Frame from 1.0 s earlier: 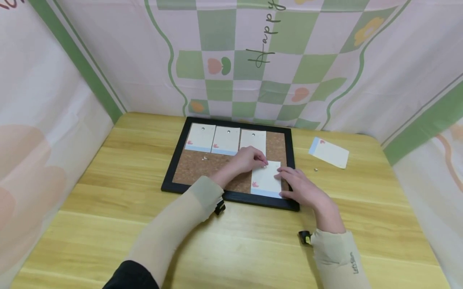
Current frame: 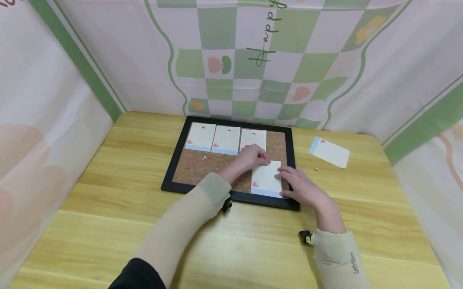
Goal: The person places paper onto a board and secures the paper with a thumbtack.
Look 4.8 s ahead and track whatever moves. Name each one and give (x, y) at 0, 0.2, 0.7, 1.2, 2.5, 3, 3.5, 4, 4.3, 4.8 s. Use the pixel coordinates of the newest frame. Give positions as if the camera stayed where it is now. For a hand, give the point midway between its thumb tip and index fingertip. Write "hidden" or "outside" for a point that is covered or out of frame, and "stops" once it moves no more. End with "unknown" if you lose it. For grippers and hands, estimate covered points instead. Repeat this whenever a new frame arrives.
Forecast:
left hand: (279, 162) (279, 162) (279, 161) (279, 161) (277, 161) (277, 162) (276, 161) (276, 162) (277, 161) (264, 158)

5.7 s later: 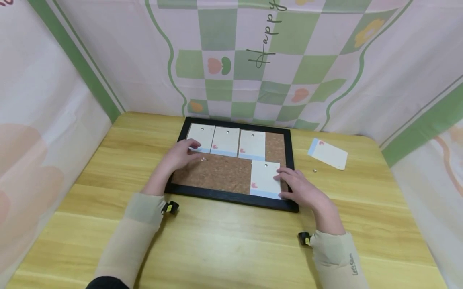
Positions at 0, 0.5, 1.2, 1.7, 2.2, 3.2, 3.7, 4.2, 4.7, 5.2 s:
white note paper with blue stripe: (328, 153) (328, 153) (328, 153) (328, 153) (327, 153) (330, 153) (326, 151) (323, 151) (314, 150) (320, 150)
left hand: (211, 150) (189, 147) (186, 152) stops
right hand: (286, 186) (286, 186) (288, 186) (310, 163) (345, 152) (349, 164) (345, 159) (342, 159) stops

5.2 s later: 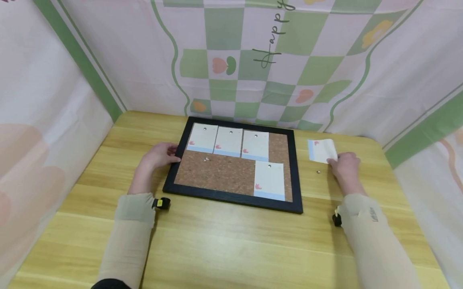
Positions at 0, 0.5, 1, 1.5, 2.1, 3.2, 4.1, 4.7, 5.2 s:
white note paper with blue stripe: (323, 151) (324, 149) (330, 142) (323, 144) (312, 148) (263, 164) (242, 173) (239, 175) (239, 175)
right hand: (342, 160) (345, 153) (348, 147) (341, 147) (335, 147) (283, 152) (260, 160) (255, 162) (255, 164)

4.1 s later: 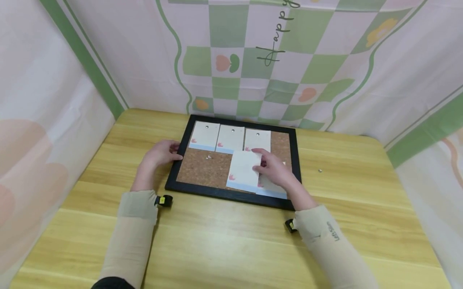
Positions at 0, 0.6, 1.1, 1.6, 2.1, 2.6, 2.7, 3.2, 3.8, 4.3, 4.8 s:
right hand: (262, 159) (257, 160) (257, 162) (257, 163) (257, 163) (258, 170) (258, 171) (260, 174) stops

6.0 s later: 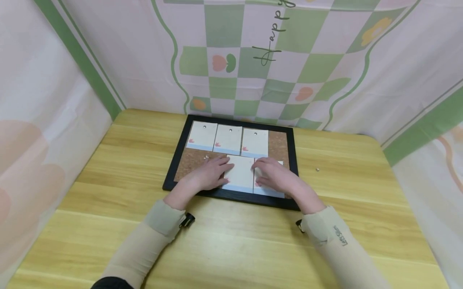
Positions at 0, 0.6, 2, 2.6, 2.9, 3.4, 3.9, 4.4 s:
small metal thumbtack: (318, 169) (318, 169) (317, 169) (318, 170) (318, 170) (316, 169) (303, 165) (300, 160)
right hand: (263, 176) (283, 165) (326, 168) (327, 170) (327, 170) (324, 171) (312, 164) (309, 159)

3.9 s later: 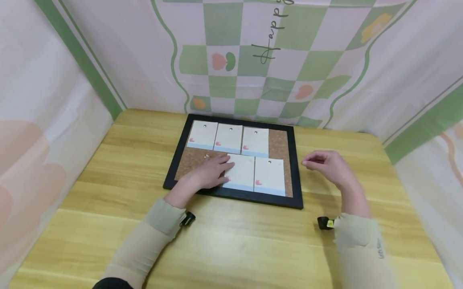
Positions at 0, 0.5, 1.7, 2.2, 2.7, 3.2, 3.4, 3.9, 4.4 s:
small metal thumbtack: (303, 163) (300, 158) (288, 160) (277, 167) (272, 168) (269, 165) (266, 164) (253, 162) (244, 158)
right hand: (312, 162) (310, 157) (296, 161) (288, 167) (283, 168) (280, 166) (275, 165) (263, 162) (255, 158)

